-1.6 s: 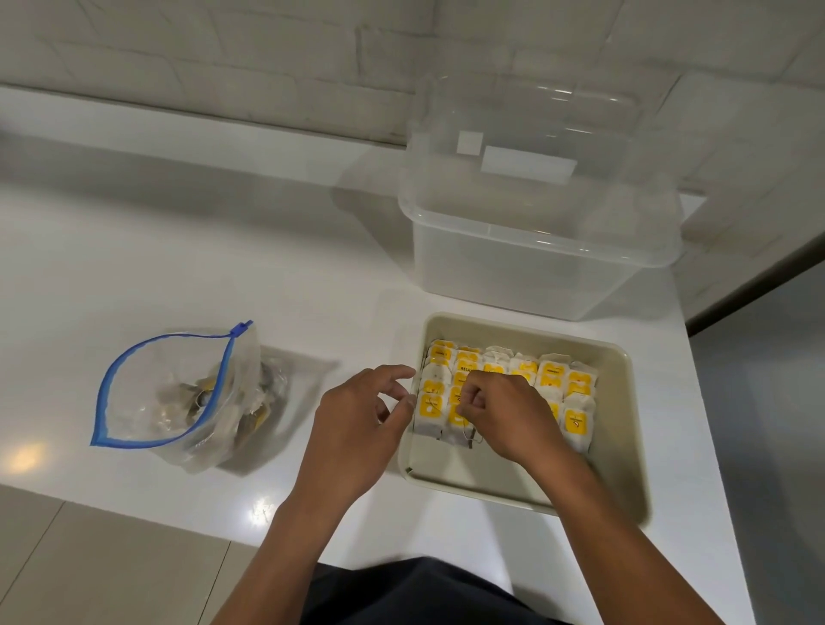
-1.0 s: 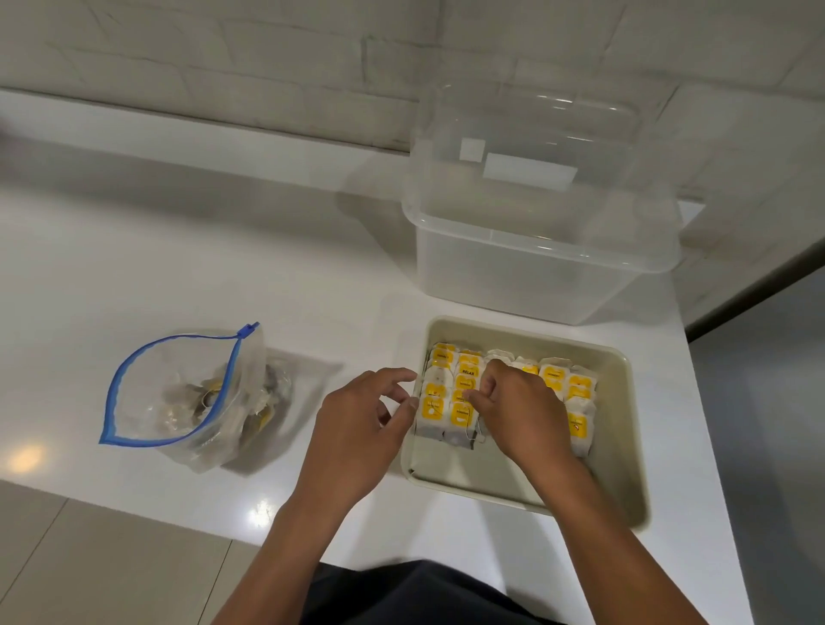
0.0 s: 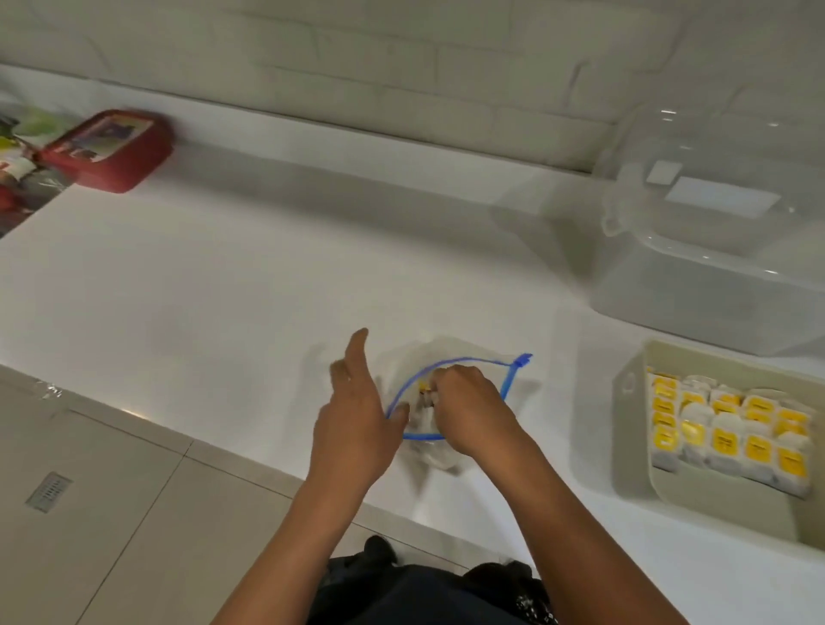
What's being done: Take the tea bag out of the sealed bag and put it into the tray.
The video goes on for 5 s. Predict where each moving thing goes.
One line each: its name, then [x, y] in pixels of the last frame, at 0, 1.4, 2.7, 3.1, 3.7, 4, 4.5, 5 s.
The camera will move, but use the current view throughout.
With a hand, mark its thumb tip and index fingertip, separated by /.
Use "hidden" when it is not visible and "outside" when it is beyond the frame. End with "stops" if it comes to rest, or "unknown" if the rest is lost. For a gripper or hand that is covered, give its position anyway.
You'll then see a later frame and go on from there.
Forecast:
tea bag with yellow tag: hidden hidden [425, 388] [442, 392] [594, 424] [721, 444] [782, 481] [710, 461]
plain white tea bag: hidden [425, 406] [382, 432] [422, 435] [571, 434] [697, 447] [727, 439] [716, 431]
left hand: [408, 408]/[367, 329] [409, 395]/[416, 388] [391, 417]/[407, 386] [429, 430]/[423, 374] [575, 417]/[577, 421] [708, 436]/[715, 440] [708, 423]/[727, 429] [702, 414]/[712, 422]
right hand: [447, 403]/[432, 400] [450, 385]/[443, 378] [436, 393]/[433, 399] [450, 404]/[440, 402] [621, 400]/[607, 403] [716, 434]/[719, 438] [782, 474]/[797, 479] [709, 450]/[721, 455]

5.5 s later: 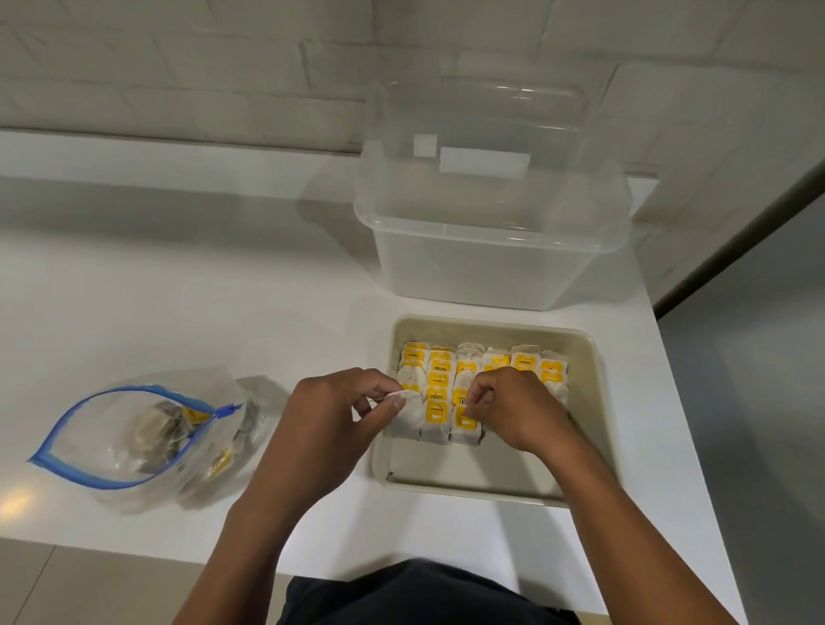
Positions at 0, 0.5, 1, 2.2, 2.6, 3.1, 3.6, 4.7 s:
plain white tea bag: [406, 412] [424, 419] [487, 420] [493, 406] [484, 392] [514, 444] [493, 434] [494, 427]
left hand: [399, 400]/[401, 404] [416, 406]/[417, 409] [488, 401]/[474, 394] [479, 398]/[483, 395] [460, 385]/[457, 384] [429, 376]/[431, 370] [408, 388]/[414, 385] [398, 401]/[403, 397]
right hand: [468, 411]/[470, 414] [469, 398]/[489, 409] [490, 405]/[497, 407] [528, 410]/[506, 396] [514, 418]/[504, 409] [511, 439]/[510, 450] [501, 414]/[500, 410] [501, 375]/[505, 380]

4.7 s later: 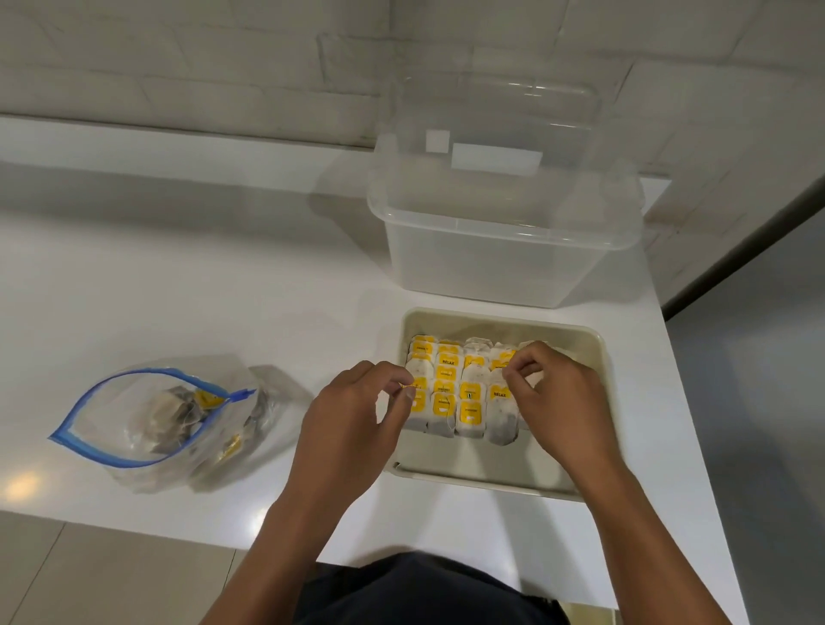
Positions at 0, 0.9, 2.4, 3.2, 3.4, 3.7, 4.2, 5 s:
clear zip bag with blue seal: [161, 421] [161, 421] [135, 438] [152, 441] [193, 436] [189, 440] [151, 448] [183, 450]
tea bag with yellow text tag: hidden hidden [41, 433] [73, 444] [78, 434] [88, 431] [91, 428] [4, 472]
tea bag with yellow and red tag: hidden hidden hidden hidden hidden hidden [51, 467] outside
left hand: [407, 391]/[412, 387] [112, 431]/[86, 384] [78, 415]/[54, 371] [74, 453]/[83, 445] [75, 441]/[89, 427] [83, 438]/[96, 425] [90, 434]/[95, 426] [18, 483]/[5, 486]
right hand: [509, 370]/[513, 375] [136, 415]/[110, 421] [51, 432]/[61, 458] [182, 445]/[184, 435] [174, 438]/[199, 437] [179, 434]/[191, 437] [67, 470]/[70, 470] outside

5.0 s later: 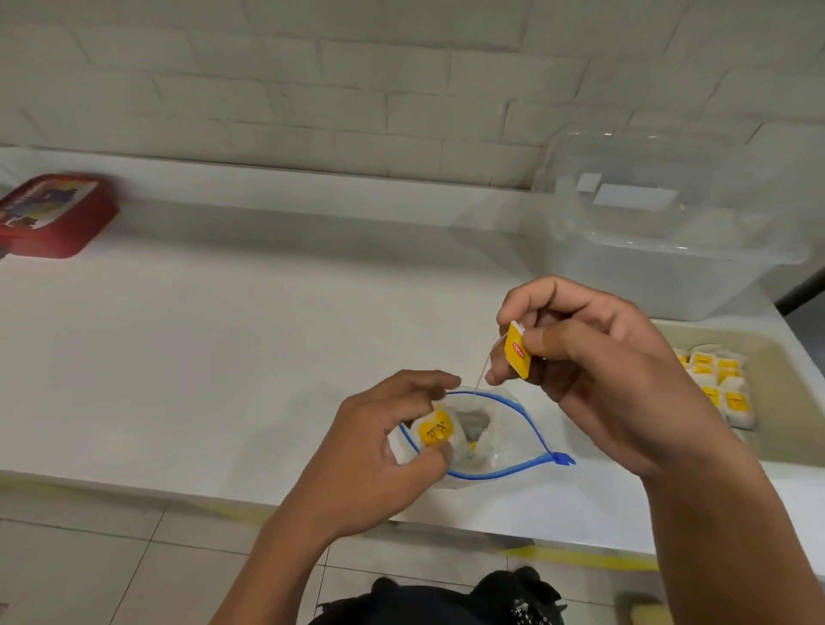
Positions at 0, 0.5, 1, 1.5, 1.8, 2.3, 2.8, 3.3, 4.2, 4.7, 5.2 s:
tea bag with yellow text tag: [437, 432] [557, 415] [711, 407] [796, 412] [781, 421] [704, 376] [703, 380] [704, 382] [758, 424] [749, 420] [746, 421]
tea bag with yellow and red tag: [474, 423] [592, 380] [746, 381] [816, 380] [795, 390] [756, 437] [720, 425] [723, 419] hidden hidden hidden
left hand: [447, 441]/[448, 441] [575, 422]/[567, 422] [734, 418]/[724, 416] [815, 419]/[821, 423] [788, 427]/[780, 427] [709, 380]/[702, 384] [711, 384]/[708, 385] [715, 384]/[705, 385] [747, 414]/[745, 418] [731, 406]/[728, 402] [737, 401]/[718, 390]
right hand: [525, 343]/[503, 329] [622, 336]/[616, 320] [746, 376]/[736, 352] [810, 381]/[804, 362] [791, 388]/[802, 385] [756, 430]/[749, 422] [732, 408]/[715, 406] [729, 397]/[717, 384] [805, 367]/[799, 366] stops

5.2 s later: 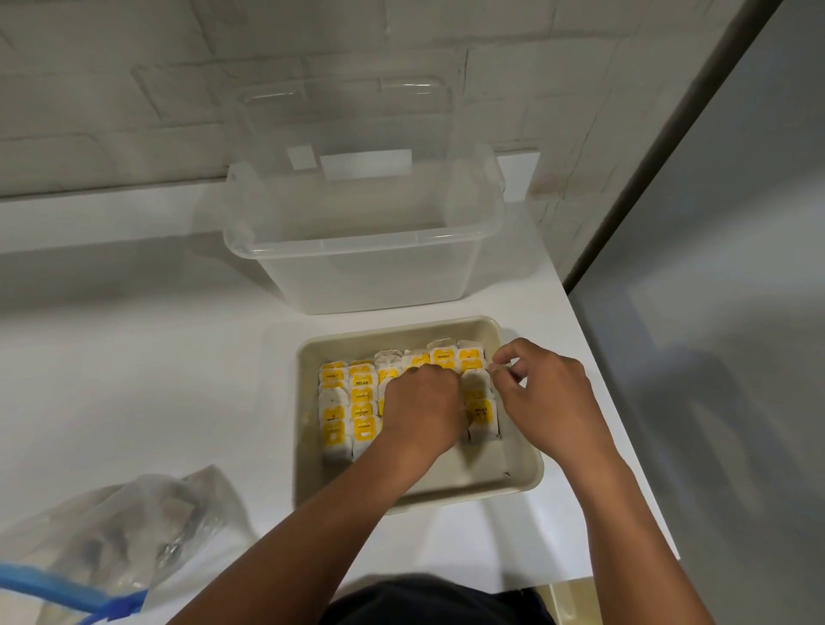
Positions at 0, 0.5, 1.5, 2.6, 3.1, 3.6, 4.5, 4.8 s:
clear zip bag with blue seal: [113, 548] [113, 548] [113, 548] [65, 527] [55, 519] outside outside outside
left hand: [464, 401]/[450, 391] [384, 387]/[373, 391] outside outside outside outside outside outside
right hand: [494, 363]/[494, 363] [418, 379]/[412, 384] outside [38, 551]/[57, 513] [44, 520]/[60, 515] outside outside outside

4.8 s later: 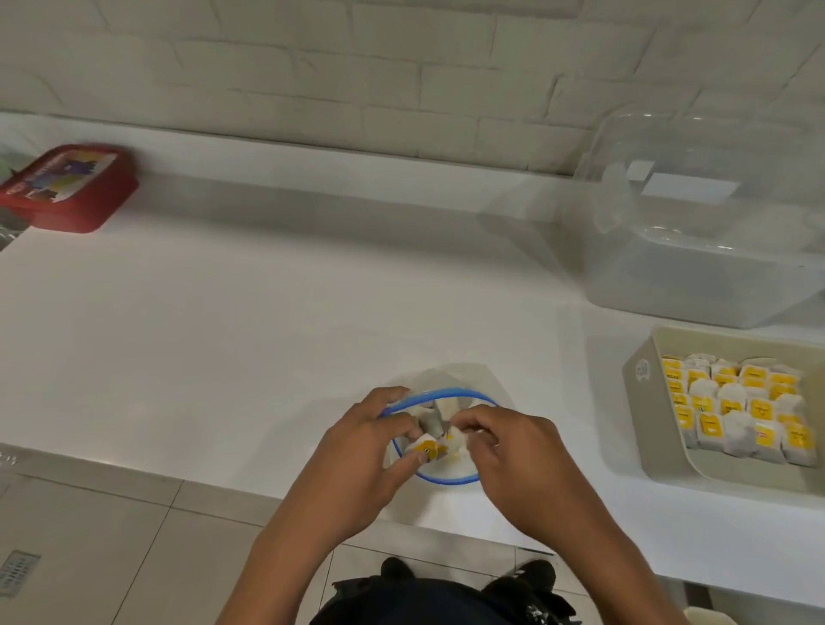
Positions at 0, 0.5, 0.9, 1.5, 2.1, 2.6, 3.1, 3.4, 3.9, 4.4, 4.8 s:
tea bag with yellow tag: [428, 450] [416, 452] [421, 451] [428, 413] [601, 402] [735, 429] [721, 382] [676, 385] [692, 383] [694, 388] [714, 386]
plain white tea bag: hidden hidden hidden [473, 436] [606, 395] [755, 421] [785, 407] [685, 446] [665, 433] [676, 431] [675, 429]
left hand: [431, 454]/[425, 449] [417, 453]/[410, 457] [422, 448]/[415, 455] [431, 417]/[426, 414] [613, 414]/[601, 408] [739, 441]/[746, 435] [727, 387]/[726, 388] [680, 386]/[672, 388] [695, 386]/[691, 386] [692, 393]/[699, 393] [709, 391]/[722, 391]
right hand: [467, 430]/[444, 419] [442, 443]/[435, 430] [454, 462]/[450, 450] [493, 436]/[489, 452] [625, 415]/[602, 411] [745, 423]/[747, 421] [788, 404]/[803, 411] [691, 440]/[696, 441] [670, 419]/[683, 426] [694, 415]/[698, 423] [688, 438]/[690, 457]

